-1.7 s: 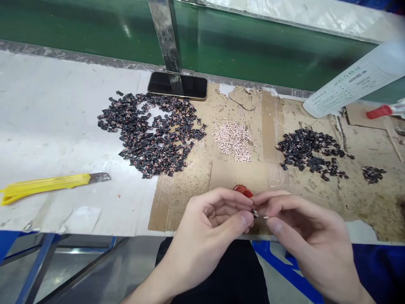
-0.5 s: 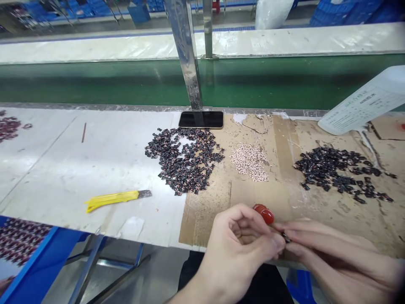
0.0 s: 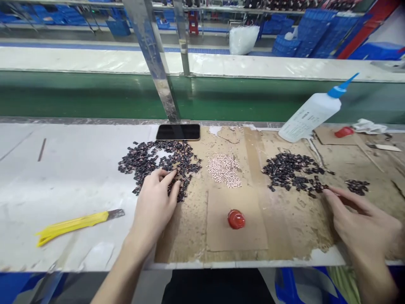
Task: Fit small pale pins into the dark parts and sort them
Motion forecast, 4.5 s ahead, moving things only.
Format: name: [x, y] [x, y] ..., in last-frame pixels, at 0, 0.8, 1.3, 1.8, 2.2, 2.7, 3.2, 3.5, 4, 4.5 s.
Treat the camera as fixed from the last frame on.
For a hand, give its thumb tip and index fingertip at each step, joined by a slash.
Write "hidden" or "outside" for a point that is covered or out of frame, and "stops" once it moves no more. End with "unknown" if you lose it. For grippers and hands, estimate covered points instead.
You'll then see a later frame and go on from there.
small dark plastic part: hidden [180, 178] [188, 185] hidden hidden hidden [226, 233] [218, 228] [240, 235] [246, 240]
small pale pin: hidden hidden hidden [241, 197] [242, 202] [241, 221] [252, 227] [245, 225] [257, 235] [252, 242]
left hand: [179, 180]/[179, 171] [181, 181]/[178, 177] [190, 189]/[191, 182] [235, 202]/[241, 202] [232, 209]/[242, 205] [232, 222]/[242, 225] [229, 237]/[232, 233] [217, 231]/[224, 225] [240, 238]/[241, 231] [246, 241]/[245, 233]
right hand: [326, 196]/[328, 186] [231, 175]/[224, 181] [234, 171]/[229, 171] [240, 196]/[240, 194] [242, 205]/[244, 201] [242, 224]/[241, 221] [256, 230]/[253, 230] [252, 227]/[246, 226] [255, 235]/[255, 240] [252, 242]/[251, 246]

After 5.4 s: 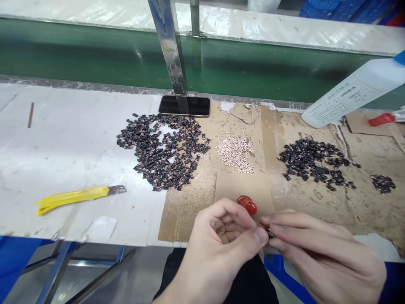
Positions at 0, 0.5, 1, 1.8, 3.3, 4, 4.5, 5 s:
small dark plastic part: hidden hidden hidden [204, 178] hidden [228, 212] [257, 224] [257, 228]
small pale pin: hidden hidden hidden hidden [262, 229] [258, 213] [264, 224] hidden
left hand: [274, 236]/[249, 237] [243, 199]/[241, 177] [179, 159]/[187, 159] [207, 181]/[211, 178] [248, 229]/[252, 231] [228, 217]/[236, 212] [257, 228]/[260, 220] [257, 233]/[261, 232]

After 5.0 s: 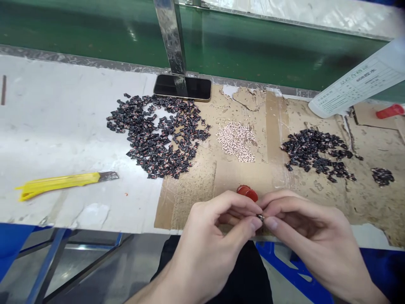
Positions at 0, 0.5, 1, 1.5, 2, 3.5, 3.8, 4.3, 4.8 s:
small dark plastic part: [260, 218] [273, 219] hidden hidden hidden hidden hidden hidden hidden
small dark plastic part: hidden hidden hidden hidden [200, 160] hidden hidden [223, 200] [223, 196]
small pale pin: hidden hidden hidden hidden hidden [270, 196] [265, 200] [259, 204] [256, 203]
left hand: [260, 222]/[265, 222] [299, 231]/[246, 223] [193, 147]/[200, 137] [185, 143]/[190, 142] [200, 165]/[203, 155] [254, 199]/[272, 200] [261, 217]/[278, 216] [219, 200]/[229, 195] [220, 202]/[228, 194]

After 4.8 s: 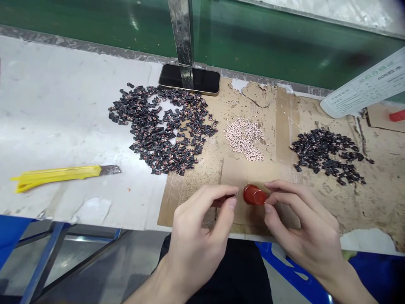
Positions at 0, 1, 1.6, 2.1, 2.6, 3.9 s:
small dark plastic part: [233, 196] [284, 227] [282, 225] hidden hidden hidden
small pale pin: [265, 203] [288, 228] hidden hidden hidden hidden
left hand: [228, 201]/[239, 194] [286, 226]/[280, 222] [314, 232]/[260, 228] [216, 144]/[219, 133] [199, 132]/[204, 134] [276, 190]/[288, 191]
right hand: [271, 205]/[269, 206] [284, 224]/[290, 234] [281, 232]/[281, 233] unknown

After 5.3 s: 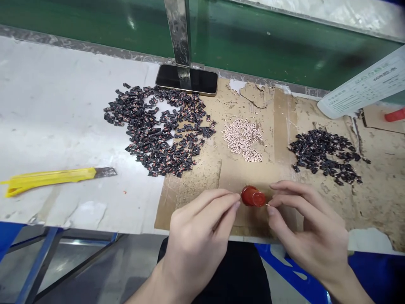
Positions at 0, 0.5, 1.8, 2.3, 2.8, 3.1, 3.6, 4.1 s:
small dark plastic part: hidden [242, 199] [282, 224] hidden hidden hidden hidden hidden
small dark plastic part: hidden hidden hidden hidden hidden [179, 165] [211, 168] hidden
left hand: [230, 202]/[241, 201] [234, 204]/[247, 205] [301, 230]/[281, 222] [194, 173]/[199, 156] [172, 161]/[175, 160] [178, 162]/[179, 161] [214, 167]/[210, 167] [291, 197]/[305, 195]

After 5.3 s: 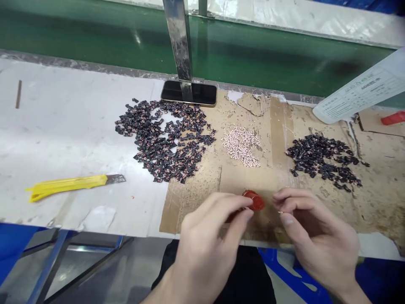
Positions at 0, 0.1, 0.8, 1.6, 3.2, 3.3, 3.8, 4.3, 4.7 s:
small dark plastic part: hidden [235, 205] [246, 208] [283, 229] hidden hidden hidden hidden hidden
small pale pin: [280, 212] [270, 212] [275, 213] [288, 230] hidden hidden hidden hidden hidden
small dark plastic part: hidden hidden hidden hidden hidden hidden [194, 166] [240, 176] [285, 200]
small pale pin: hidden hidden hidden hidden hidden hidden hidden [280, 176] [287, 197]
left hand: [245, 213]/[255, 211] [236, 210]/[241, 206] [244, 213]/[253, 202] [284, 233]/[281, 221] [187, 160]/[192, 163] [187, 159]/[190, 163] [198, 169]/[195, 164] [240, 179]/[254, 181] [284, 199]/[301, 204]
right hand: [277, 212]/[279, 217] [272, 213]/[272, 214] [276, 213]/[277, 217] [284, 228]/[290, 236] [318, 169]/[317, 159] [278, 164]/[274, 155] [246, 151]/[235, 157] [284, 170]/[286, 163] [282, 204]/[297, 177]

